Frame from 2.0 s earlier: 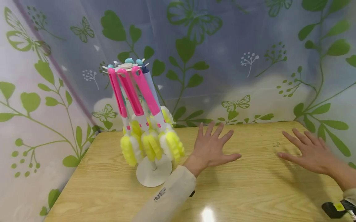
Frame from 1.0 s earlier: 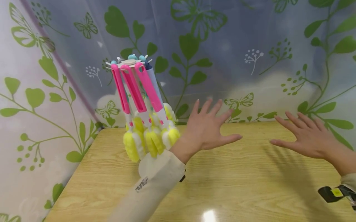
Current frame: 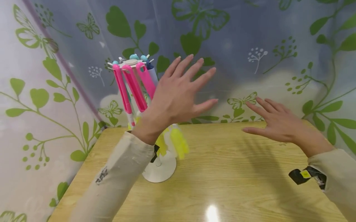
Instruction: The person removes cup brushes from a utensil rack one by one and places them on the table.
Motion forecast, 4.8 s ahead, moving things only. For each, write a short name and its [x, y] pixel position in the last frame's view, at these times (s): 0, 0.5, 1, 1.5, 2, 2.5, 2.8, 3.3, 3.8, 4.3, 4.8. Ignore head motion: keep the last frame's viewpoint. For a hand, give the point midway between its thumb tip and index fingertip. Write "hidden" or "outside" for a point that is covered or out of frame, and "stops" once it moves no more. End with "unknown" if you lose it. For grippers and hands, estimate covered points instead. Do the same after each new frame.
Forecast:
lavender-handled white sponge brush: [157, 86] [157, 86] [157, 86] [157, 86] [157, 86] [157, 86] [157, 86] [157, 86] [157, 86] [163, 103] [169, 103]
left hand: [213, 87] [179, 60] [151, 60] [145, 67] [144, 69] [142, 69] [142, 69] [142, 66] [140, 68] stops
right hand: [244, 116] [231, 115] [227, 118] unknown

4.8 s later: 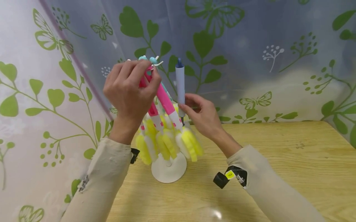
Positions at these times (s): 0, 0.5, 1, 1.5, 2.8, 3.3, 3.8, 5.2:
lavender-handled white sponge brush: [181, 103] [198, 106] [212, 116] [214, 130] [208, 161] [208, 164] stops
right hand: [180, 103] [195, 105] [208, 112] [211, 122] [206, 149] [205, 152] [205, 152] [214, 143]

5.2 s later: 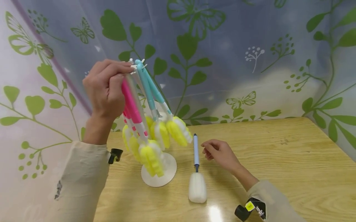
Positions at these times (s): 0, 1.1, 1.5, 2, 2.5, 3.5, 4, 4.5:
teal-handled yellow sponge brush: [152, 107] [154, 108] [152, 108] [155, 111] [160, 112] [187, 114] [213, 139] [215, 160]
left hand: [127, 73] [139, 74] stops
right hand: [202, 144] [157, 108] [153, 107] [157, 111] [161, 111] [186, 107] [208, 127] [213, 143]

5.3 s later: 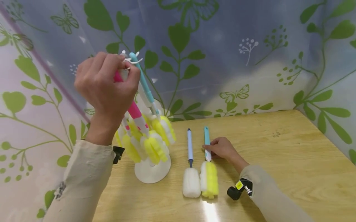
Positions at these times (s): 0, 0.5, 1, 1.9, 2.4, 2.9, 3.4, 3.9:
left hand: [125, 68] [126, 69] [125, 64] [129, 69] [128, 67] [125, 65] [119, 68] [112, 66]
right hand: [205, 144] [205, 145] [207, 141] [203, 126] [167, 108] [153, 102] [150, 106] [153, 105]

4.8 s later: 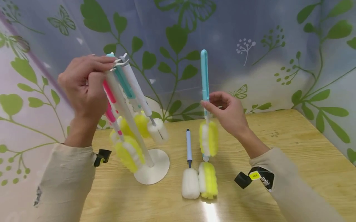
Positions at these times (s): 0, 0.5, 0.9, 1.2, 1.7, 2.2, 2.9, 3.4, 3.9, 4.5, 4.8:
teal-handled yellow sponge brush: [206, 105] [222, 129] [225, 152] [225, 156] [221, 158] stops
white-handled white sponge brush: [142, 102] [142, 102] [142, 102] [142, 102] [142, 102] [142, 102] [142, 102] [142, 102] [139, 110] [138, 110] [151, 107]
right hand: [203, 103] [218, 121] [221, 137] [220, 142] [215, 146] [218, 142] [205, 122] [175, 108] [142, 112] [140, 112] [151, 109]

